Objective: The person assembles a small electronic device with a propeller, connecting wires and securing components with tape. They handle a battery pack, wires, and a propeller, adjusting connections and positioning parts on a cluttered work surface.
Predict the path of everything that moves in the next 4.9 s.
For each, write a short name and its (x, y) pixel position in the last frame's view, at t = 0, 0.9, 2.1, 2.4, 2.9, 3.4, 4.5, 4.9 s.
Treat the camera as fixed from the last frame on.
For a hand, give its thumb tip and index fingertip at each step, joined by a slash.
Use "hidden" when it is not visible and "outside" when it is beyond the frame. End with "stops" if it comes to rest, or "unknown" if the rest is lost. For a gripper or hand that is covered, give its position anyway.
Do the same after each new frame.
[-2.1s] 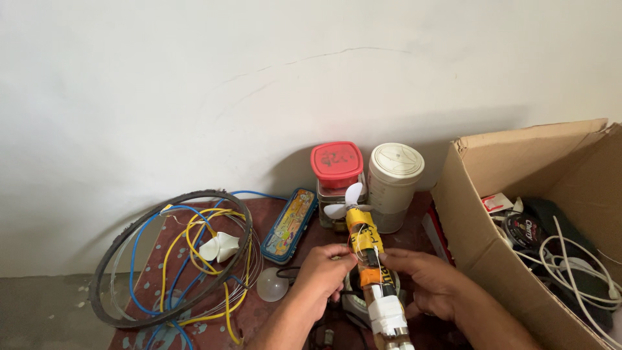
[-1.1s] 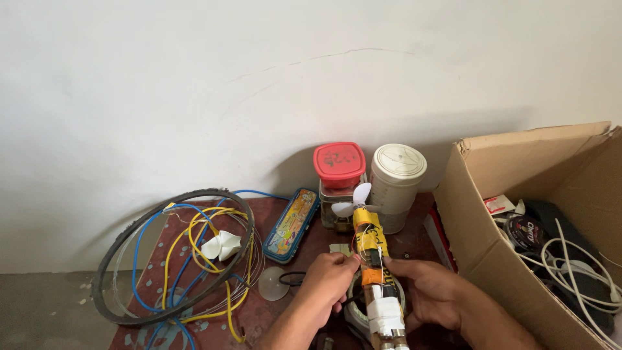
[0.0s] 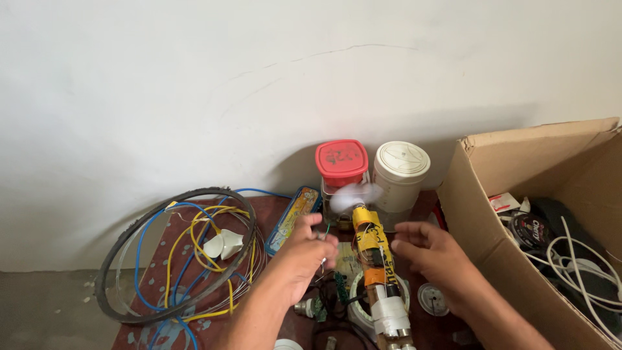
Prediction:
small silver motor with green wires: (322, 237) (348, 244) (342, 238) (346, 243) (346, 242) (346, 241) hidden hidden
left hand: (335, 250)/(321, 219) (359, 251)/(350, 234) (350, 241)/(350, 224) (351, 249)/(352, 230) (354, 247)/(354, 229) (354, 247)/(353, 229) (357, 244)/(348, 228) (358, 242)/(345, 226)
right hand: (397, 244)/(395, 230) (376, 235)/(373, 243) (372, 236)/(376, 233) (373, 237)/(375, 234) (372, 243)/(370, 242) (370, 238)/(369, 241) stops

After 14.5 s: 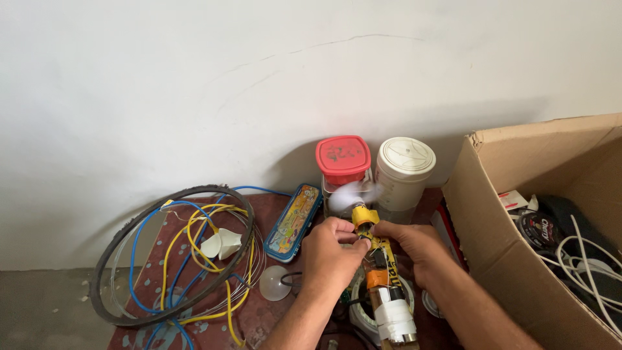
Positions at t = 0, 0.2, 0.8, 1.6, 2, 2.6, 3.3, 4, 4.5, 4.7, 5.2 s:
small silver motor with green wires: hidden hidden hidden hidden hidden hidden (361, 239) (369, 254) (363, 253) (367, 251) (365, 246)
left hand: (367, 242)/(350, 229) (368, 242)/(351, 231) (369, 240)/(353, 230) (370, 240)/(353, 230) (370, 242)/(354, 230) (370, 240)/(353, 229) (357, 233)/(354, 225) (367, 233)/(369, 239) (358, 229)/(361, 238) (356, 233)/(358, 237) (356, 234)/(356, 230)
right hand: (375, 231)/(375, 235) (375, 232)/(376, 236) (376, 228)/(375, 235) (377, 228)/(378, 235) (377, 228)/(377, 235) (377, 228)/(376, 235) (394, 214)/(390, 222) (379, 231)/(374, 236) (374, 233)/(373, 236) (377, 231)/(374, 233) (376, 233)/(373, 226)

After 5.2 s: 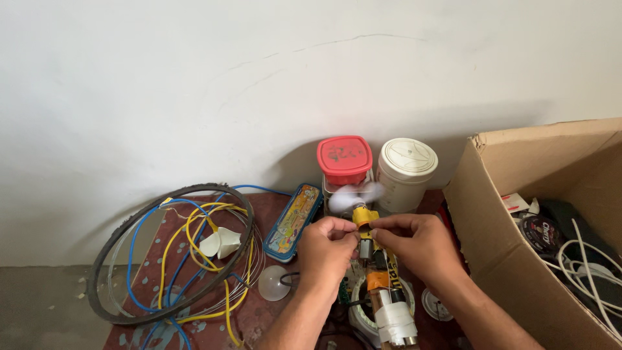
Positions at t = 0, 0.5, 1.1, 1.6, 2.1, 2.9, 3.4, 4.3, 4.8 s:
small silver motor with green wires: (365, 248) (365, 247) (365, 248) (366, 246) (364, 248) (333, 233) (328, 244) (335, 254) (335, 253)
left hand: (357, 236)/(356, 232) (355, 232)/(356, 225) (355, 233)/(353, 229) (356, 230)/(354, 228) (356, 231)/(356, 228) (334, 237)/(323, 220) (333, 250)/(315, 220) (339, 264)/(326, 225) (337, 260)/(324, 223)
right hand: (377, 235)/(373, 228) (376, 235)/(375, 228) (375, 236)/(373, 230) (377, 234)/(376, 228) (371, 232)/(371, 232) (384, 220)/(382, 224) (394, 226)/(392, 229) (393, 229)/(391, 232) (394, 260)/(388, 247)

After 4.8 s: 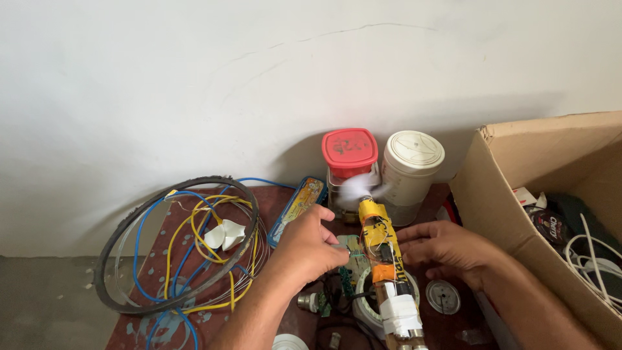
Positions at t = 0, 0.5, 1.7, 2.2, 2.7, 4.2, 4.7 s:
small silver motor with green wires: (340, 248) (337, 235) (351, 249) (342, 242) (345, 237) (361, 240) (362, 241)
left hand: (343, 256)/(330, 218) (341, 238)/(324, 207) (354, 260)/(340, 225) (351, 250)/(335, 218) (351, 240)/(337, 214) (369, 245)/(354, 219) (368, 247)/(355, 218)
right hand: (401, 256)/(393, 243) (391, 269)/(386, 251) (393, 268)/(388, 253) (392, 269)/(388, 253) (400, 249)/(398, 237) (392, 236)/(410, 247) (391, 238)/(399, 247)

